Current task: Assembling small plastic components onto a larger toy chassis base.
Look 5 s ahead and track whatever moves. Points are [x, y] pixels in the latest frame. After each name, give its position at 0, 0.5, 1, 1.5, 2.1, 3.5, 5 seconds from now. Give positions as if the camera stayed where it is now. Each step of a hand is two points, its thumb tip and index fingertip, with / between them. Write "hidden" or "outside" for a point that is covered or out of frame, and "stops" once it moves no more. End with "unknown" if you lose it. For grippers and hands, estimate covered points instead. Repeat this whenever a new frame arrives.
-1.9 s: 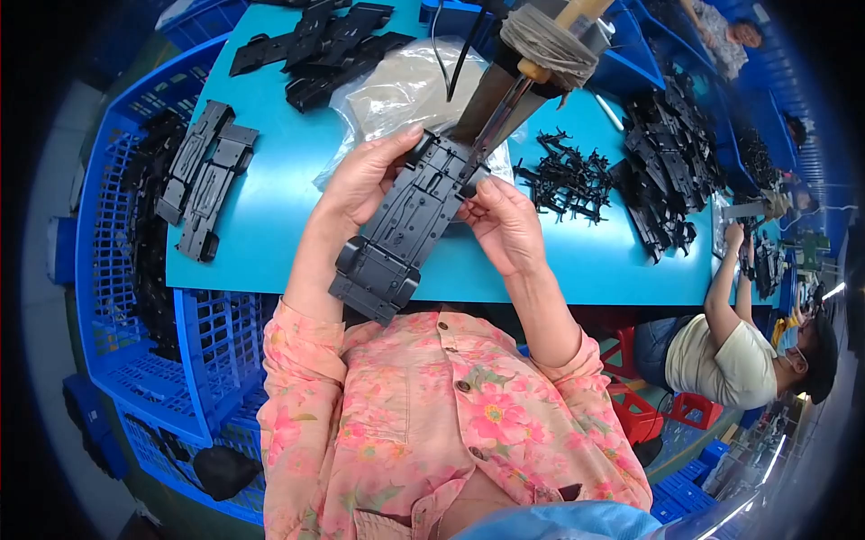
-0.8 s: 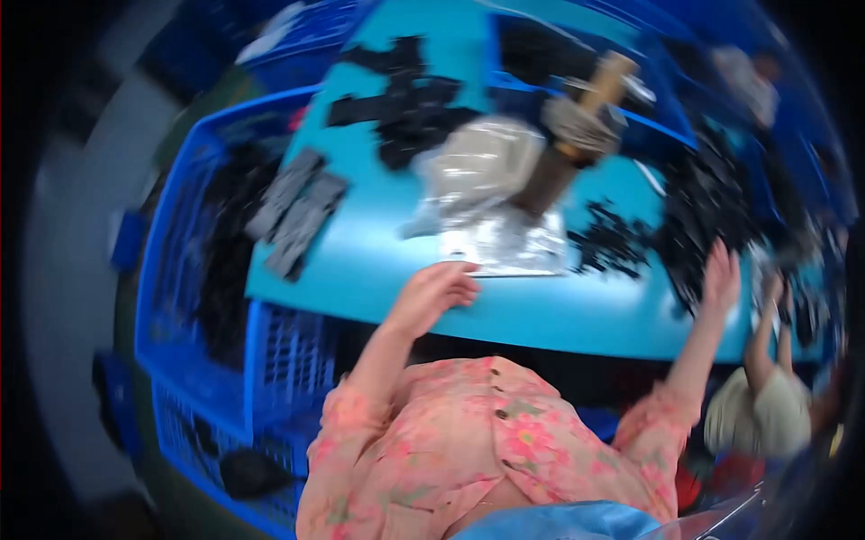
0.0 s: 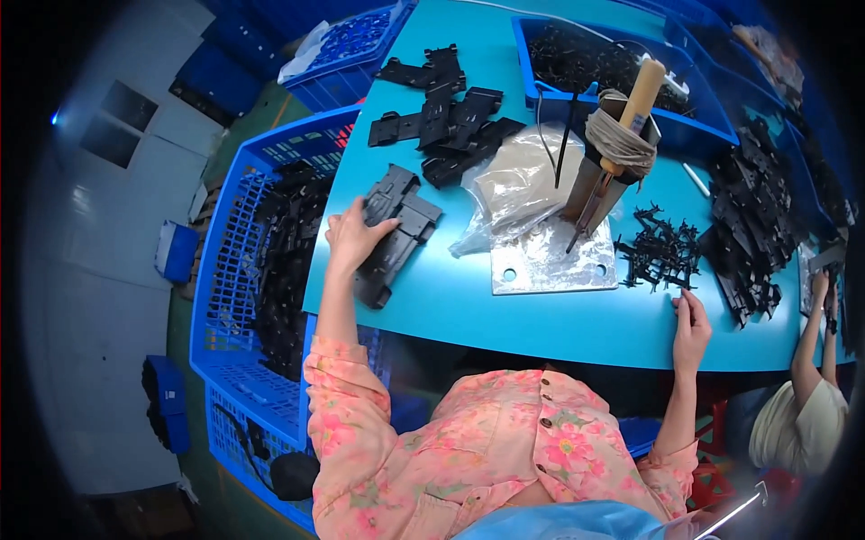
black toy car chassis: [378, 209] [367, 211] [447, 282] [518, 308] [516, 349] [562, 354] [557, 359]
small black plastic axle piece: hidden hidden hidden hidden hidden [678, 314] [580, 311]
left hand: [395, 228]/[360, 202] [353, 206]/[345, 203] [430, 284]/[434, 276] [500, 310]/[498, 306] [514, 313]/[528, 295] [573, 316]/[588, 308] [558, 306]/[583, 302]
right hand: [684, 302]/[683, 291] [684, 303]/[683, 290] [654, 325]/[650, 311] [554, 343]/[545, 332] [634, 312]/[634, 305] [689, 310]/[696, 303] [594, 318]/[594, 307]

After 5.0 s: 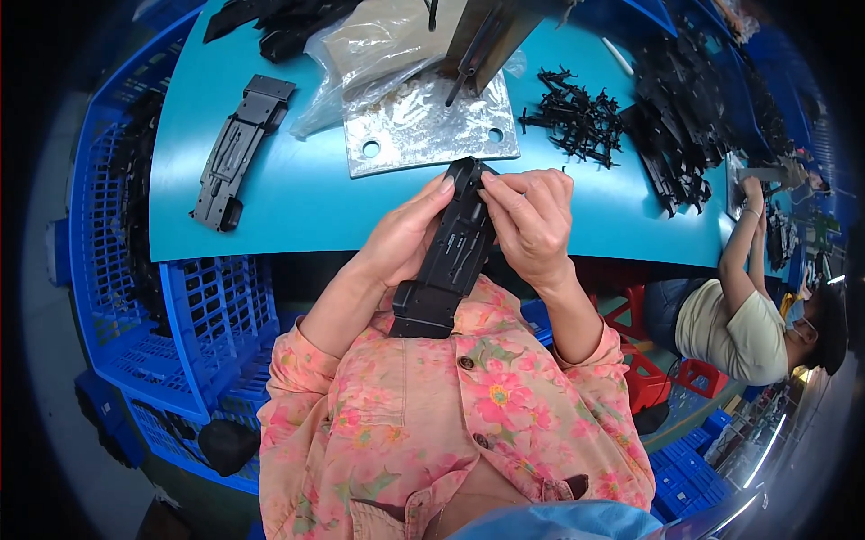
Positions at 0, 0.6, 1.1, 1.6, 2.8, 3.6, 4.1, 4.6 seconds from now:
black toy car chassis: [449, 250] [449, 249] [448, 251] [442, 252] [420, 261] [418, 260] [419, 265] [400, 255]
small black plastic axle piece: [473, 186] [473, 188] [473, 188] [466, 188] [438, 200] [439, 200] [446, 210] [419, 191]
left hand: [443, 182]/[476, 175] [446, 182]/[475, 171] [450, 184]/[472, 169] [443, 187]/[466, 172] [422, 178]/[432, 182] [424, 184]/[434, 185] [428, 196]/[432, 191] [404, 179]/[409, 173]
right hand: [492, 194]/[493, 180] [490, 199]/[492, 185] [490, 202]/[492, 186] [485, 201]/[483, 186] [468, 216]/[461, 190] [469, 216]/[463, 195] [474, 220]/[468, 207] [449, 209]/[441, 190]

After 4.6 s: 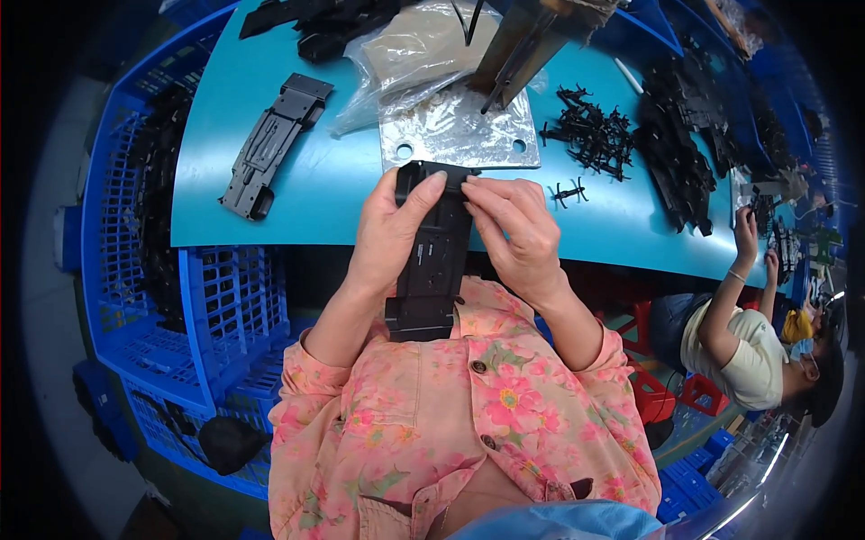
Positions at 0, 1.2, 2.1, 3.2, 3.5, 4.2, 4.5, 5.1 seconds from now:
black toy car chassis: [431, 252] [468, 239] [471, 223] [486, 211] stops
left hand: [439, 180]/[442, 176] [442, 165]/[453, 162] [444, 147]/[458, 145] [461, 127]/[477, 132] [461, 123]/[479, 129] stops
right hand: [478, 213]/[473, 192] [524, 172]/[486, 163] [518, 160]/[499, 158] [544, 152]/[520, 142] [550, 149]/[526, 146] stops

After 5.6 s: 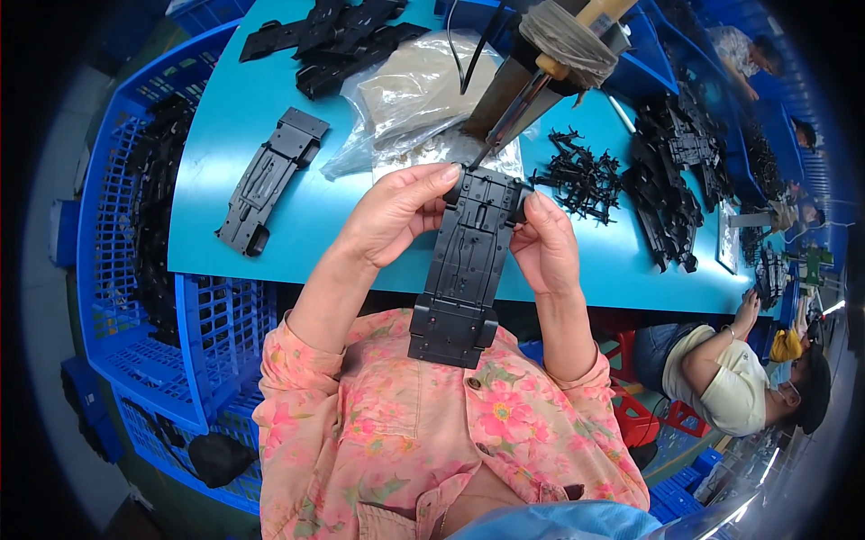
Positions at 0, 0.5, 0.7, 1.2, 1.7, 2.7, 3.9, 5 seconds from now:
black toy car chassis: [468, 266] [467, 266] [468, 266] [468, 265] [467, 262] [470, 236] stops
left hand: [449, 169]/[467, 175] [449, 168]/[468, 174] [449, 170]/[469, 175] [450, 170]/[467, 176] [449, 172]/[466, 179] [465, 135]/[473, 148] [466, 134]/[477, 146] [468, 137]/[481, 145]
right hand: [530, 197]/[514, 199] [530, 198]/[517, 199] [535, 198]/[514, 198] [536, 200]/[512, 198] [531, 199]/[513, 200] [545, 168]/[521, 172] [548, 173]/[522, 173] [548, 175]/[523, 171]

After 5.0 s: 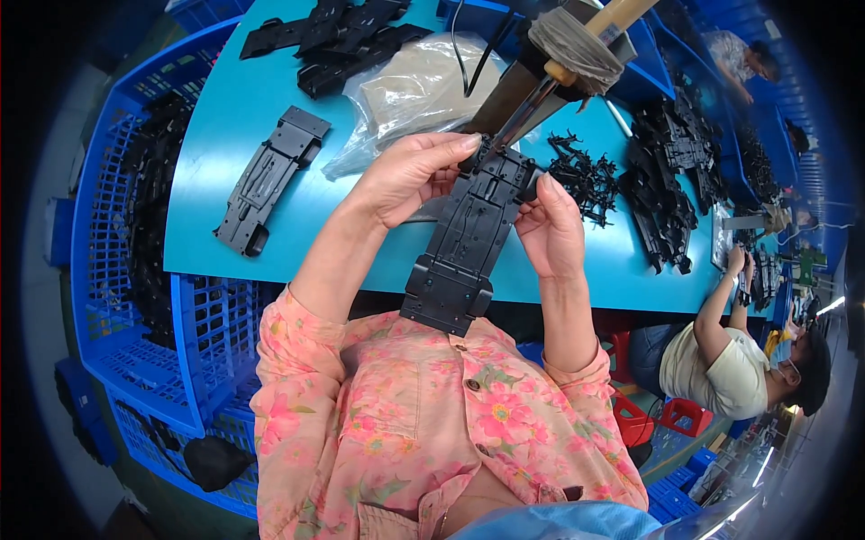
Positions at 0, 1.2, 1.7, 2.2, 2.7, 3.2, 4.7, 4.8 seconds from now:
black toy car chassis: [470, 236] [470, 236] [470, 237] [436, 250] [416, 250] [411, 244] stops
left hand: [473, 139]/[485, 148] [472, 139]/[481, 150] [471, 139]/[481, 149] [431, 158]/[444, 166] [415, 150]/[428, 161] [419, 141]/[431, 157] stops
right hand: [549, 178]/[525, 174] [549, 178]/[524, 175] [550, 177]/[524, 174] [509, 194]/[491, 195] [498, 196]/[479, 198] stops

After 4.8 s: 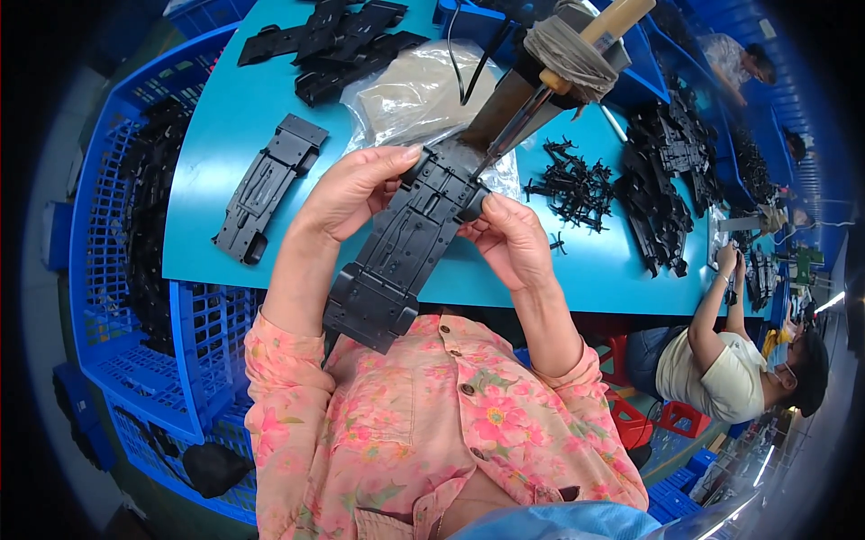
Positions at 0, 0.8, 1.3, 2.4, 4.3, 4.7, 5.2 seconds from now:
black toy car chassis: [407, 248] [408, 249] [408, 250] [426, 232] stops
left hand: [414, 148]/[425, 161] [416, 149]/[424, 165] [414, 147]/[426, 162] [423, 132]/[435, 145] [421, 121]/[434, 139] [420, 124]/[432, 141] [419, 128]/[435, 138]
right hand: [492, 200]/[473, 204] [492, 199]/[477, 204] [492, 199]/[477, 205] [503, 174]/[486, 181] stops

